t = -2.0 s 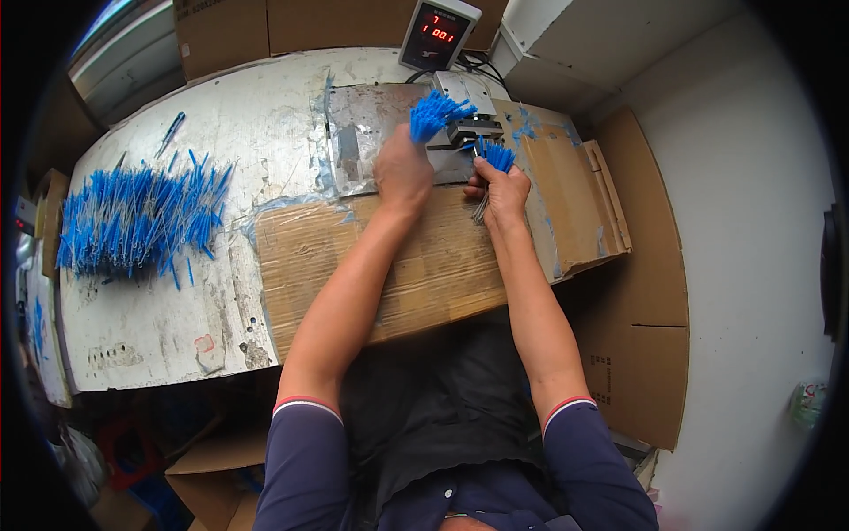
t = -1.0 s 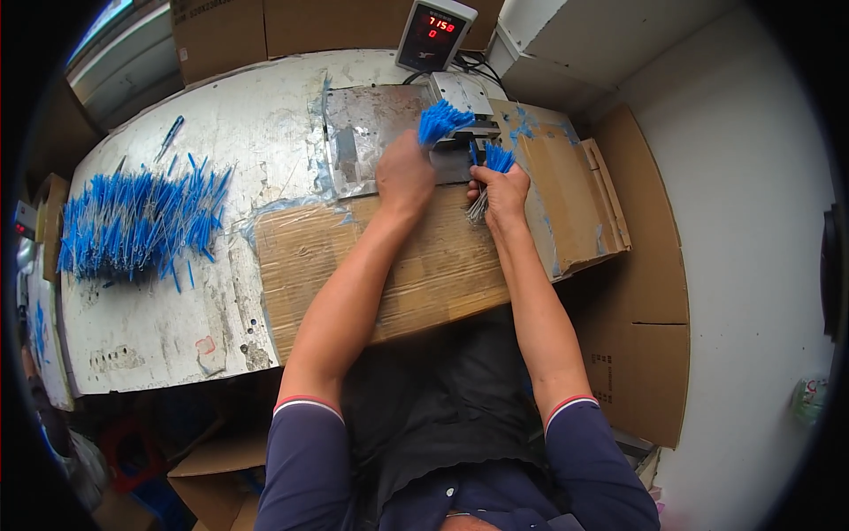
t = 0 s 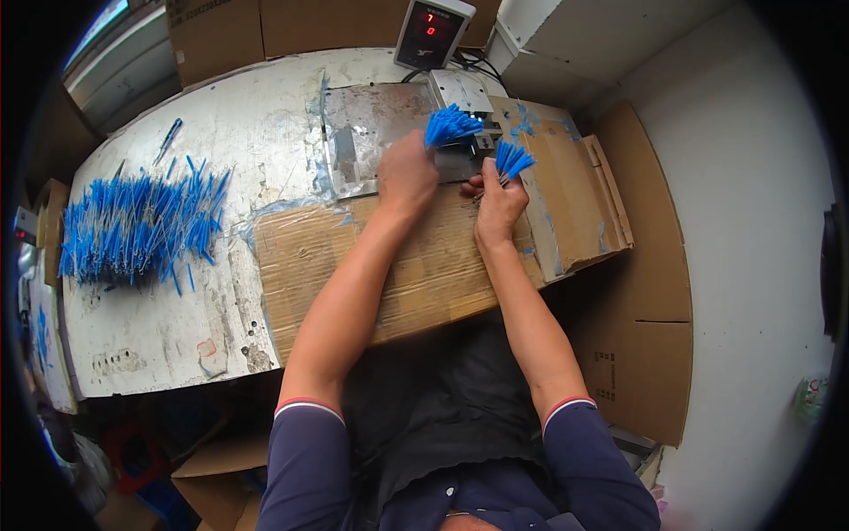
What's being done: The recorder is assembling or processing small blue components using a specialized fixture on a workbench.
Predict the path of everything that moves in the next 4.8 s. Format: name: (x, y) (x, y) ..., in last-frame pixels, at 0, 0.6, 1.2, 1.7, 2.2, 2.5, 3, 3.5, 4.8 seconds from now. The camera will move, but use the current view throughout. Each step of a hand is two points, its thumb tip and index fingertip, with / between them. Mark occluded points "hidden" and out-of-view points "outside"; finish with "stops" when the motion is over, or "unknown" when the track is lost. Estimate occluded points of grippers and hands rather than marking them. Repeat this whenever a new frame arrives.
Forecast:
large bunch of blue-tipped wires: (446, 127) (441, 122) (436, 120) (443, 125) (448, 129) (453, 136) (430, 117) stops

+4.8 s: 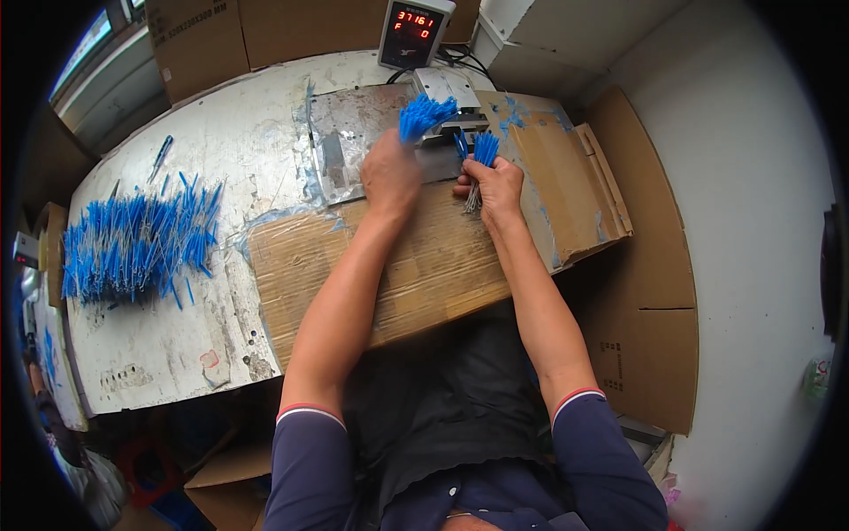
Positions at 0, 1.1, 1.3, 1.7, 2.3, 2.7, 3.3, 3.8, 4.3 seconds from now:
large bunch of blue-tipped wires: (419, 118) (430, 124) (433, 126) (439, 131) (414, 115) (417, 115) (430, 123) (415, 115) (425, 117)

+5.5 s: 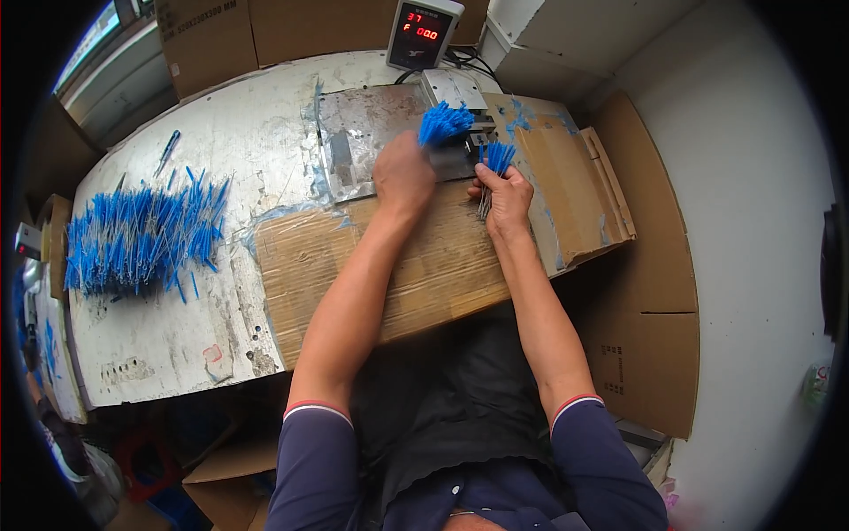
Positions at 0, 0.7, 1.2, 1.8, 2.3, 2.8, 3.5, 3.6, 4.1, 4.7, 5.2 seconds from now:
large bunch of blue-tipped wires: (440, 125) (427, 117) (437, 124) (446, 131) (421, 113) (427, 116) (446, 130) (445, 129) (424, 114) (440, 124) (442, 126)
small bunch of blue-tipped wires: (496, 166) (489, 150) (491, 153) (495, 164) (490, 155) (488, 154) (493, 165) (492, 165) (489, 152) (485, 157) (483, 167)
right hand: (479, 164)/(485, 164) (461, 150)/(475, 152) (475, 149)/(476, 150) (476, 164)/(480, 162) (470, 158)/(478, 156) (476, 151)/(476, 154) (471, 166)/(476, 162) (471, 166)/(476, 162) (467, 154)/(472, 152) (473, 154)/(471, 152) (470, 170)/(471, 160)

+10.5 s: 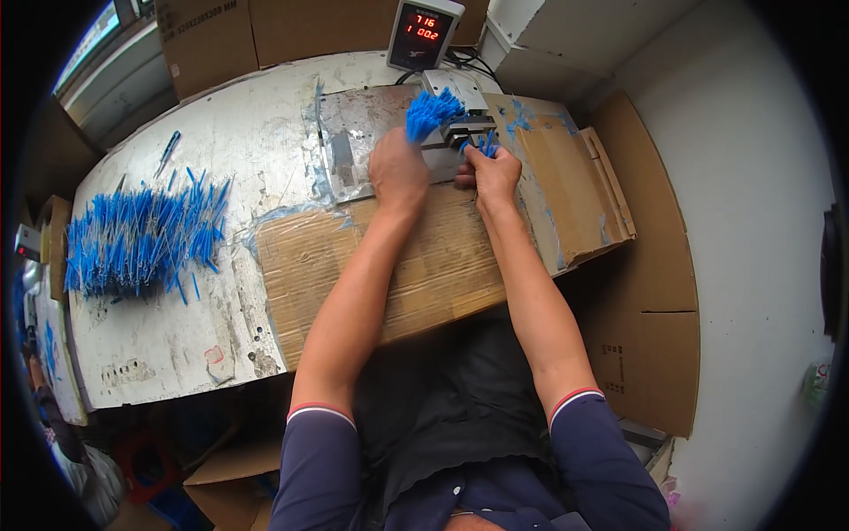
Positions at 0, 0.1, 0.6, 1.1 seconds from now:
large bunch of blue-tipped wires: (427, 114) (432, 118) (445, 126) (451, 132)
small bunch of blue-tipped wires: (486, 150) (487, 152) (492, 161) (492, 166)
left hand: (413, 140)/(410, 140) (417, 143)/(414, 143) (425, 152)/(421, 146) (425, 158)/(422, 147)

